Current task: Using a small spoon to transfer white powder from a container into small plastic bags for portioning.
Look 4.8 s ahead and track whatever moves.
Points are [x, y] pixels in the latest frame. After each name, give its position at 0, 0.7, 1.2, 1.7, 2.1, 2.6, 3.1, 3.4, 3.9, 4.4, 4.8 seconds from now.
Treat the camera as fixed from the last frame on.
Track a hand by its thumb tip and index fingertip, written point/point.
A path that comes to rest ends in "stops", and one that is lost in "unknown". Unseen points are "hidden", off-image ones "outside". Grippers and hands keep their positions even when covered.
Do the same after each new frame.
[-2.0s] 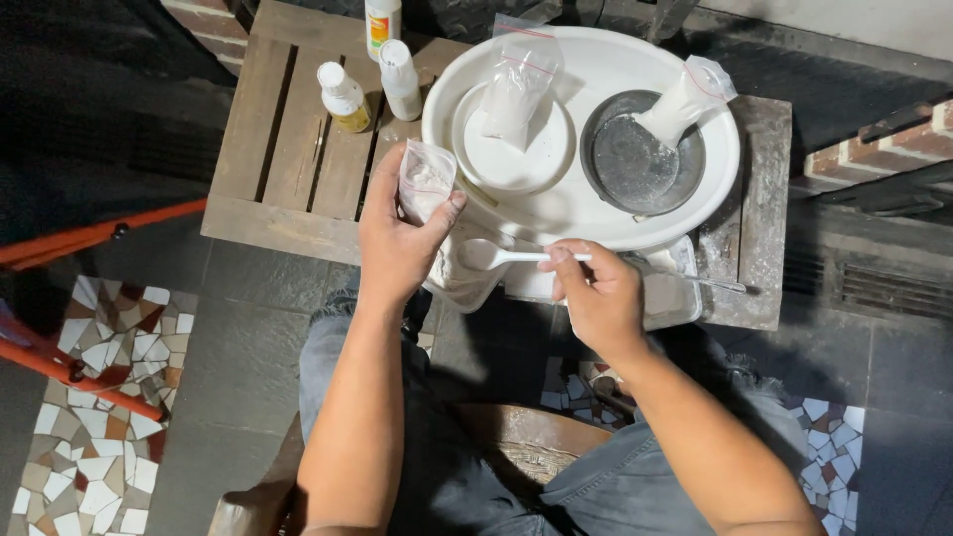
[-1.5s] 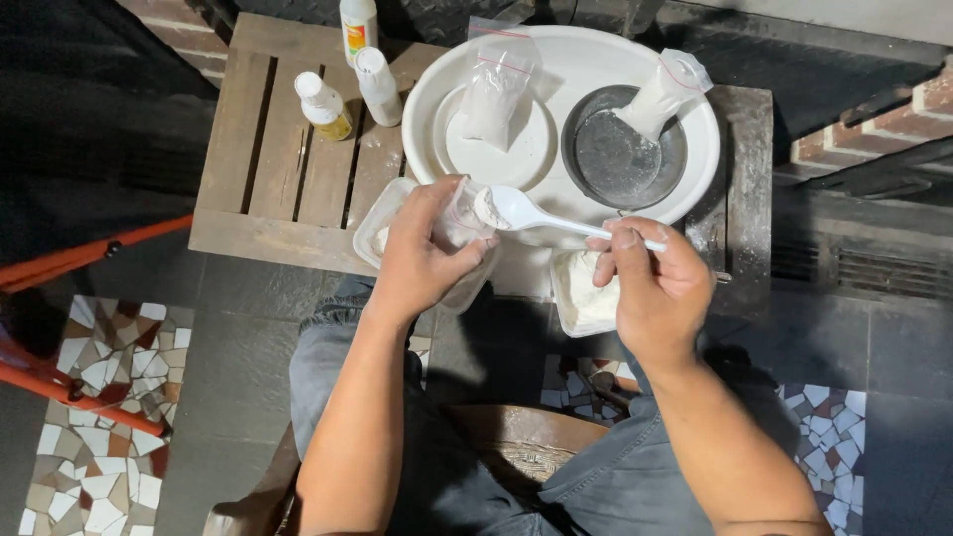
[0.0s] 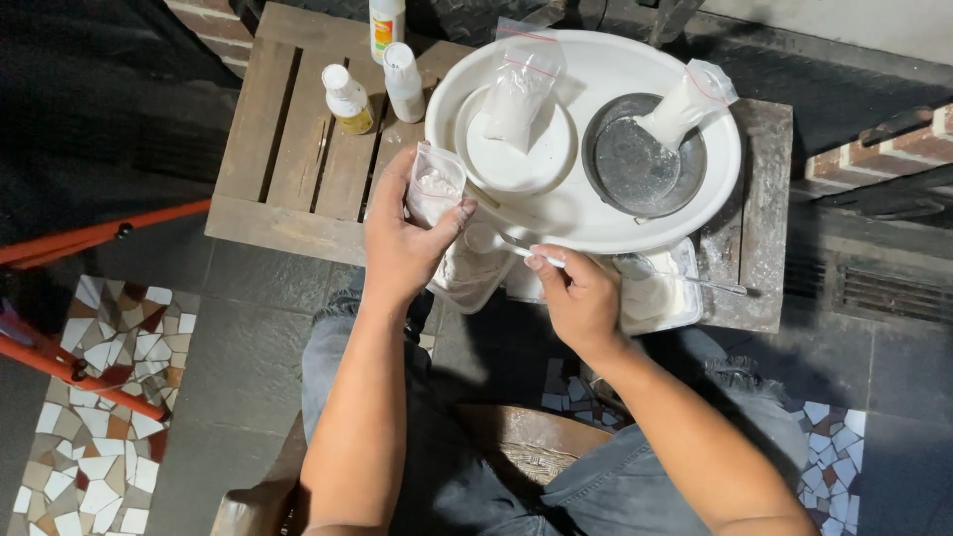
small open zip bag of white powder: [435, 188] [493, 219] [427, 186] [418, 181] [418, 182] [411, 178] [485, 212] [486, 216] [423, 184] [440, 189] [442, 191]
white plastic spoon: [517, 249] [567, 243] [536, 261] [477, 264] [481, 262] [535, 246] [579, 228] [539, 248] [538, 258] [505, 266] [509, 269]
left hand: [474, 203]/[418, 146] [518, 249]/[491, 180] [461, 202]/[415, 146] [450, 191]/[400, 139] [452, 193]/[402, 140] [446, 188]/[392, 137] [518, 235]/[485, 176] [512, 240]/[486, 177] [456, 196]/[407, 148] [473, 202]/[428, 149] [478, 202]/[431, 152]
right hand: [535, 251]/[534, 244] [595, 261]/[585, 262] [564, 274]/[563, 271] [484, 260]/[487, 278] [483, 252]/[486, 274] [590, 252]/[577, 247] [632, 256]/[624, 240] [568, 284]/[560, 284] [561, 273]/[560, 273] [506, 296]/[504, 293] [515, 290]/[514, 289]

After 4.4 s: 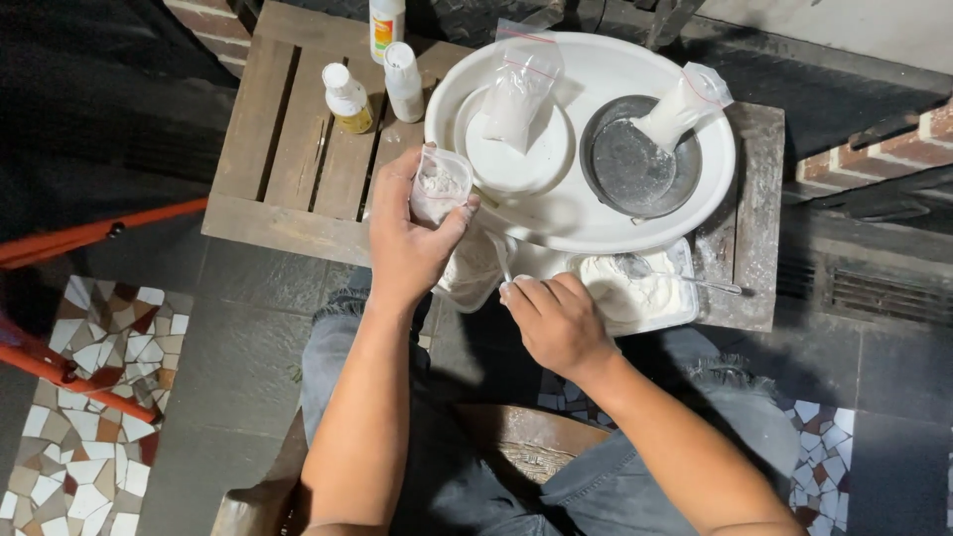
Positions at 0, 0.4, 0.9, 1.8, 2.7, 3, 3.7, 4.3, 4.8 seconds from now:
small open zip bag of white powder: [441, 188] [443, 189] [446, 191] [445, 192] [431, 186] [430, 187] [427, 185] [472, 210] [476, 217]
white plastic spoon: [505, 265] [509, 268] [498, 279] [490, 274] [498, 245] [501, 246] [521, 240] [592, 217] [528, 242]
left hand: [474, 201]/[429, 148] [479, 201]/[433, 151] [482, 206]/[436, 155] [480, 205]/[432, 153] [468, 198]/[420, 147] [469, 201]/[419, 147] [465, 196]/[415, 145] [506, 232]/[472, 171] [508, 236]/[475, 172]
right hand: [505, 295]/[503, 291] [515, 288]/[513, 287] [516, 256]/[518, 270] [488, 259]/[496, 272] [501, 257]/[508, 255] [510, 244]/[512, 252] [557, 232]/[543, 239] [665, 220]/[642, 221] [570, 272]/[553, 276]

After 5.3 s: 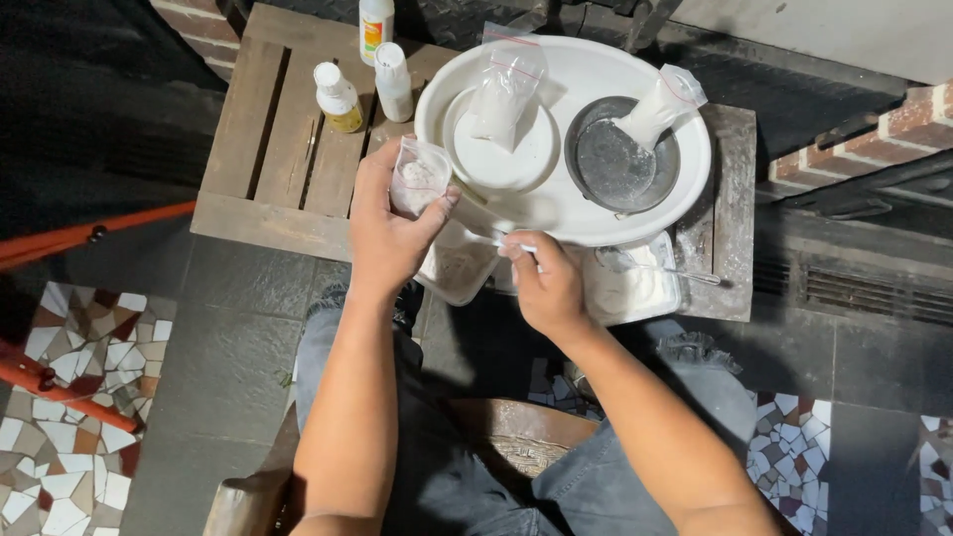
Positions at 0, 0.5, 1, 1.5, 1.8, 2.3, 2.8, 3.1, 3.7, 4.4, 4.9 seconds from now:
small open zip bag of white powder: [420, 179] [423, 182] [420, 177] [462, 203] [464, 206] [419, 177] [425, 180] [425, 178] [460, 199] [479, 213] [435, 186]
white plastic spoon: [496, 241] [485, 238] [526, 235] [557, 210] [530, 223] [541, 239] [500, 254] [508, 248] [578, 231] [547, 234] [492, 267]
left hand: [454, 192]/[409, 141] [460, 195]/[413, 140] [458, 188]/[409, 141] [493, 222]/[464, 165] [494, 226]/[465, 167] [454, 191]/[404, 143] [461, 196]/[416, 143] [461, 195]/[416, 142] [483, 225]/[458, 167] [506, 237]/[479, 179] [466, 200]/[426, 148]
right hand: [510, 242]/[503, 242] [504, 240]/[499, 247] [576, 234]/[563, 231] [621, 219]/[602, 217] [568, 242]/[555, 246] [594, 256]/[581, 258] [522, 256]/[512, 259] [533, 249]/[523, 250] [651, 243]/[630, 240] [590, 267]/[578, 274] [512, 270]/[501, 269]

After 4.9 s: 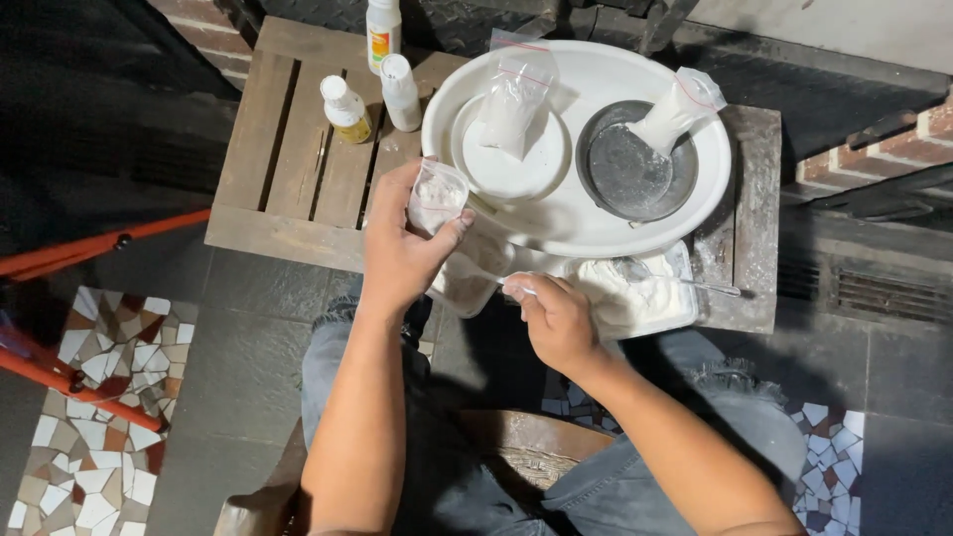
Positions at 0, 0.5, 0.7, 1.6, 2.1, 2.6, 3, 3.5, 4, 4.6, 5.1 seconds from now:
small open zip bag of white powder: [436, 199] [442, 203] [444, 204] [436, 198] [486, 228] [419, 193] [418, 192] [414, 189] [420, 191] [471, 224] [413, 199]
white plastic spoon: [497, 280] [503, 258] [501, 259] [552, 255] [557, 247] [523, 277] [482, 265] [486, 264] [530, 262] [551, 240] [537, 237]
left hand: [468, 213]/[428, 161] [475, 220]/[438, 167] [477, 220]/[439, 167] [469, 215]/[431, 165] [519, 251]/[492, 188] [450, 206]/[410, 155] [452, 202]/[407, 151] [457, 195]/[410, 149] [457, 202]/[409, 154] [496, 256]/[477, 195] [446, 214]/[411, 163]
right hand: [518, 283]/[506, 281] [525, 272]/[517, 270] [525, 273]/[517, 271] [619, 257]/[602, 259] [599, 264]/[582, 274] [570, 299]/[560, 298] [505, 273]/[492, 264] [502, 270]/[494, 263] [590, 264]/[572, 260] [597, 256]/[578, 259] [588, 256]/[567, 260]

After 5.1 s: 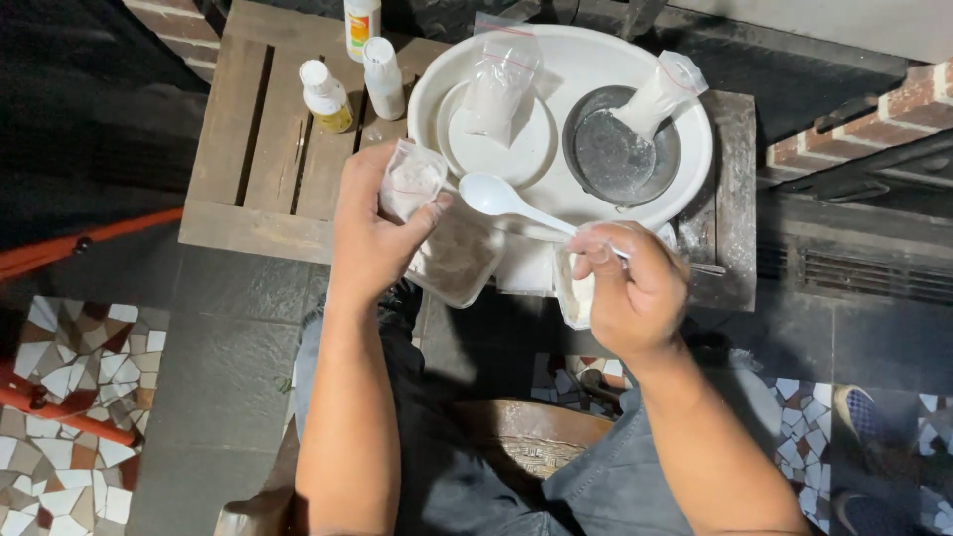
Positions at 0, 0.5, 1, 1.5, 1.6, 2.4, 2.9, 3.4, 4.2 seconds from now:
small open zip bag of white powder: [411, 183] [374, 168] [382, 169] [391, 170] [393, 171] [414, 177] stops
white plastic spoon: [542, 219] [427, 233] [425, 244] [453, 241] [464, 239] [476, 252] [492, 251] [494, 258] [505, 243]
left hand: [445, 198]/[408, 146] [419, 174]/[362, 120] [427, 177]/[372, 122] [433, 179]/[381, 125] [439, 182]/[387, 127] [454, 187]/[411, 137] [458, 192]/[416, 142] stops
right hand: [595, 236]/[572, 241] [439, 246]/[445, 255] [457, 276]/[475, 286] [470, 255]/[481, 270] [473, 246]/[487, 267] [485, 261]/[484, 261] [502, 266]/[502, 264] [507, 266]/[507, 272] [530, 236]/[523, 245]

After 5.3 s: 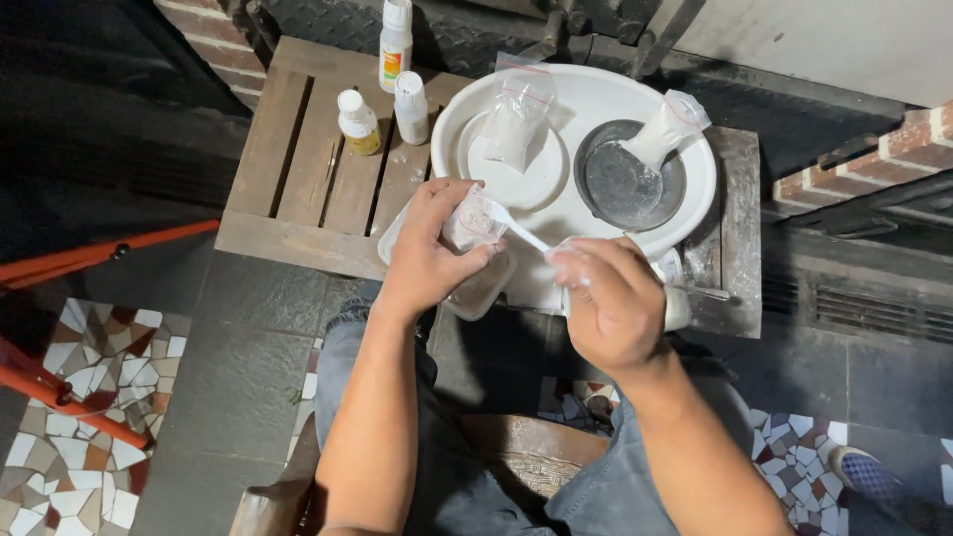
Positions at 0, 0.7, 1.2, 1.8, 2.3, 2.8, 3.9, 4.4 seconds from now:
small open zip bag of white powder: [472, 222] [413, 191] [416, 190] [420, 191] [421, 193] [424, 193] [451, 206] [463, 217]
white plastic spoon: [529, 237] [488, 252] [484, 260] [480, 269] [496, 244] [496, 245] [564, 218] [516, 229]
left hand: [496, 252]/[476, 190] [452, 200]/[405, 151] [455, 201]/[407, 150] [460, 202]/[413, 150] [460, 203]/[415, 152] [461, 205]/[419, 156] [476, 229]/[447, 175] [494, 241]/[460, 184]
right hand: [562, 256]/[551, 266] [511, 252]/[502, 250] [488, 261]/[483, 265] [489, 265]/[482, 264] [524, 241]/[511, 243] [523, 243]/[514, 238] [641, 218]/[615, 214] [558, 252]/[543, 254]

